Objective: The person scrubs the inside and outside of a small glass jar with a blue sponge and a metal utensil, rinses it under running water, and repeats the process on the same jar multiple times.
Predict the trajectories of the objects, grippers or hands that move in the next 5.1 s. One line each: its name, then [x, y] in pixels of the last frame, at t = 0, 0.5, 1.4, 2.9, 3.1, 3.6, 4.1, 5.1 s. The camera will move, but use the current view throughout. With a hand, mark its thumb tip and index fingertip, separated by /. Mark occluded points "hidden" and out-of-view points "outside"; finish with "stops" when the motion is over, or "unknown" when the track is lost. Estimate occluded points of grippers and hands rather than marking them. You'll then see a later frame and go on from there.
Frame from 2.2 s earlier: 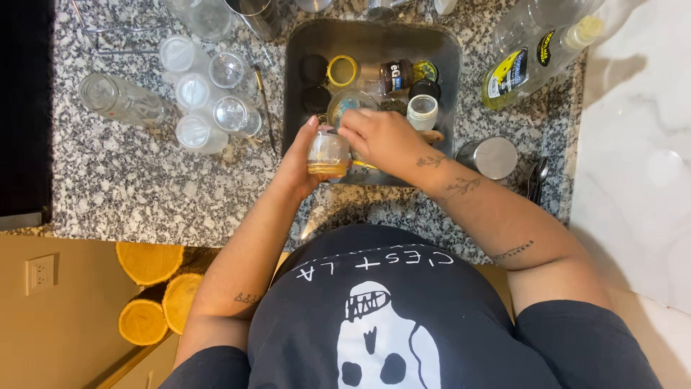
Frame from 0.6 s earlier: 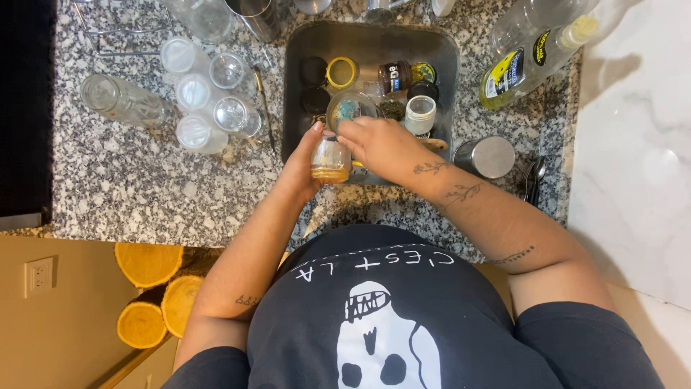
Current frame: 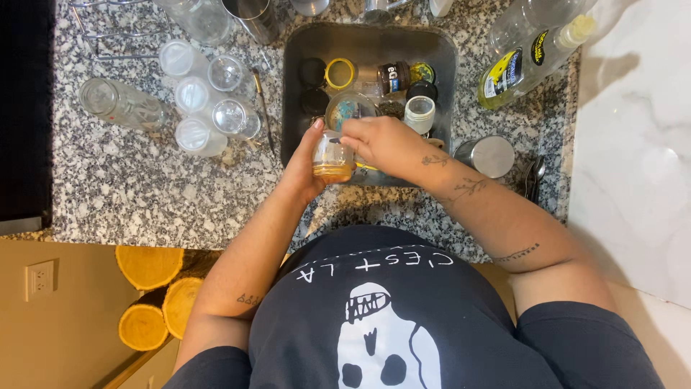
small glass jar with yellow rim: [333, 158] [331, 151] [329, 146] [330, 131] [336, 151] [342, 147] [336, 145] [336, 143]
small knife with wooden handle: [343, 140] [344, 132] [344, 150] [368, 132] [373, 132] [363, 136] stops
left hand: [320, 122]/[341, 137] [318, 117]/[337, 132] [314, 112]/[330, 125] [304, 135]/[314, 107] [335, 172]/[318, 127] [355, 175]/[326, 113] [359, 167]/[329, 115] [357, 161]/[326, 110]
right hand: [346, 140]/[340, 135] [343, 133]/[349, 136] [345, 147]/[337, 145] [352, 140]/[355, 114] [359, 137]/[351, 122] [366, 133]/[366, 132] [360, 140]/[354, 132] [358, 138]/[364, 136]

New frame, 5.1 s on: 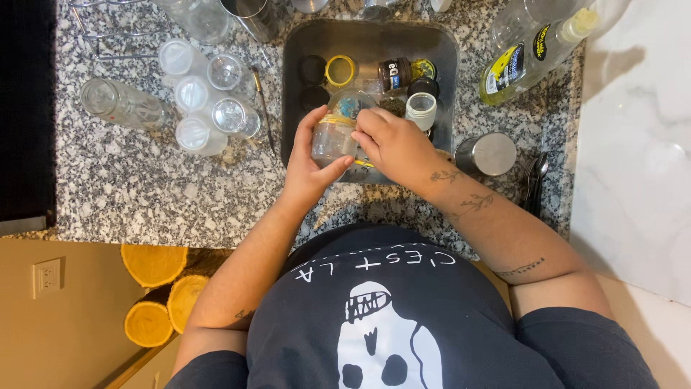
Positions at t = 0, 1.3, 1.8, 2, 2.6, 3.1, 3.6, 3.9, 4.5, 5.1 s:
small knife with wooden handle: [357, 136] [359, 131] [357, 134] [359, 132] [355, 140] [350, 151] [364, 128] [356, 134] [350, 133] [347, 125]
left hand: [356, 159]/[325, 108] [334, 149]/[312, 109] [337, 150]/[322, 116] [335, 150]/[322, 117] [329, 155]/[318, 122] [318, 152]/[317, 121] [328, 159]/[315, 117] [345, 167]/[318, 113] [353, 168]/[324, 116] [353, 161]/[321, 108]
right hand: [356, 135]/[363, 133] [353, 133]/[360, 128] [354, 139]/[359, 137] [354, 133]/[362, 126] [356, 139]/[359, 138] [349, 152]/[356, 147] [365, 136]/[369, 124] [360, 130]/[362, 129] [349, 136]/[357, 131] [349, 128]/[357, 125]

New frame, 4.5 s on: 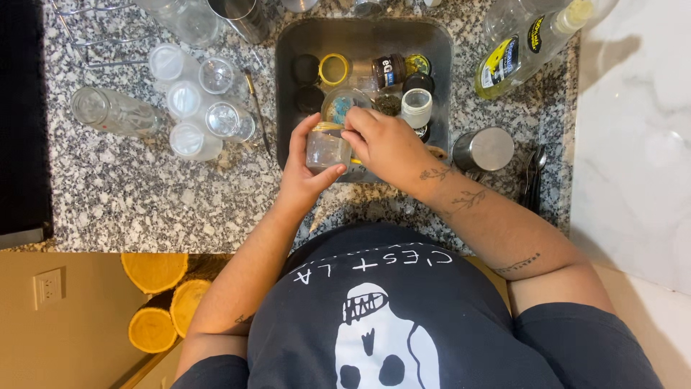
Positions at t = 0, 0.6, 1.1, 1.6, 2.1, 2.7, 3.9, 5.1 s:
small glass jar with yellow rim: [328, 149] [324, 142] [324, 145] [323, 149] [335, 162] [326, 168] [308, 156] [327, 160]
small knife with wooden handle: [345, 133] [342, 125] [341, 132] [341, 140] [348, 143] [327, 156] [319, 150] [343, 155]
left hand: [349, 169]/[318, 117] [349, 162]/[315, 109] [349, 164]/[319, 115] [347, 166]/[319, 120] [343, 167]/[328, 132] [324, 155]/[330, 139] [321, 175]/[308, 127] [349, 170]/[325, 134]
right hand: [345, 136]/[352, 131] [344, 128]/[351, 125] [338, 134]/[347, 130] [338, 144]/[344, 140] [352, 142]/[346, 137] [334, 163]/[346, 157] [325, 164]/[331, 161] [336, 198]/[359, 168]

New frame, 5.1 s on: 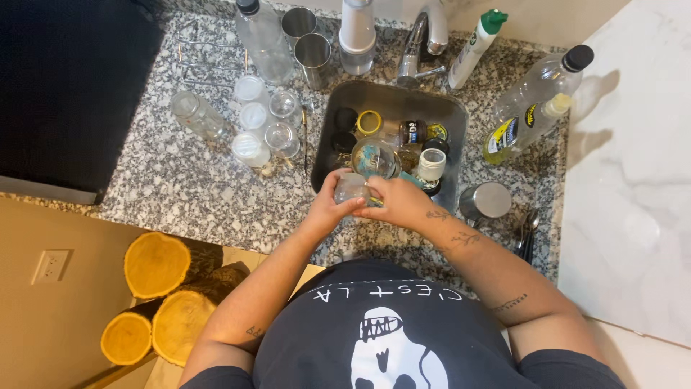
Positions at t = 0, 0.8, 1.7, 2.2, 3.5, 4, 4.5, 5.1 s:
right hand: [354, 218]/[378, 199] [370, 214]/[393, 191] [369, 216]/[390, 193] [366, 214]/[386, 194] [369, 208]/[386, 191] [366, 211]/[386, 196] [366, 209]/[387, 199] [363, 204]/[385, 198]

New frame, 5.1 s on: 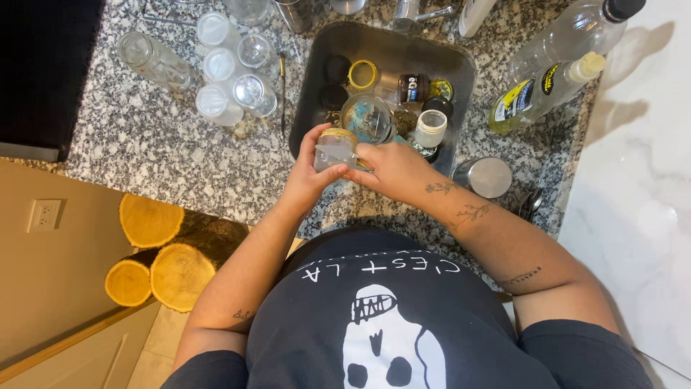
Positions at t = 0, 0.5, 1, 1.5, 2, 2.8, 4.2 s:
small glass jar with yellow rim: [336, 151] [337, 166] [343, 170] [331, 132] [338, 142] [337, 141] [340, 153]
small knife with wooden handle: [352, 155] [348, 144] [352, 149] [362, 123] [360, 118] [359, 122] [353, 132]
left hand: [347, 166]/[326, 125] [317, 138]/[338, 144] [330, 137]/[347, 151] [299, 117]/[325, 106] [310, 119]/[335, 115] [309, 118]/[337, 117] [319, 129]/[338, 124]
right hand: [344, 172]/[371, 166] [342, 190]/[369, 162] [343, 195]/[371, 165] [351, 173]/[381, 149] [349, 171]/[382, 138] [346, 167]/[384, 140] [358, 136]/[369, 139]

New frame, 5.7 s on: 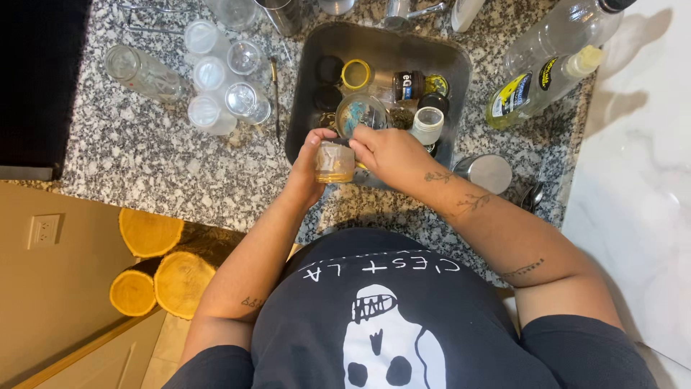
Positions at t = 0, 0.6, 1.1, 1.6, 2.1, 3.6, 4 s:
small knife with wooden handle: [348, 143] [343, 145] [347, 145] [348, 156] [346, 144] [344, 155] [347, 159]
right hand: [353, 146]/[355, 145] [349, 147]/[345, 145] [355, 146]/[351, 143] [355, 156]/[351, 152] [353, 148]/[357, 145] [351, 158]/[349, 153] [355, 161]/[349, 158]

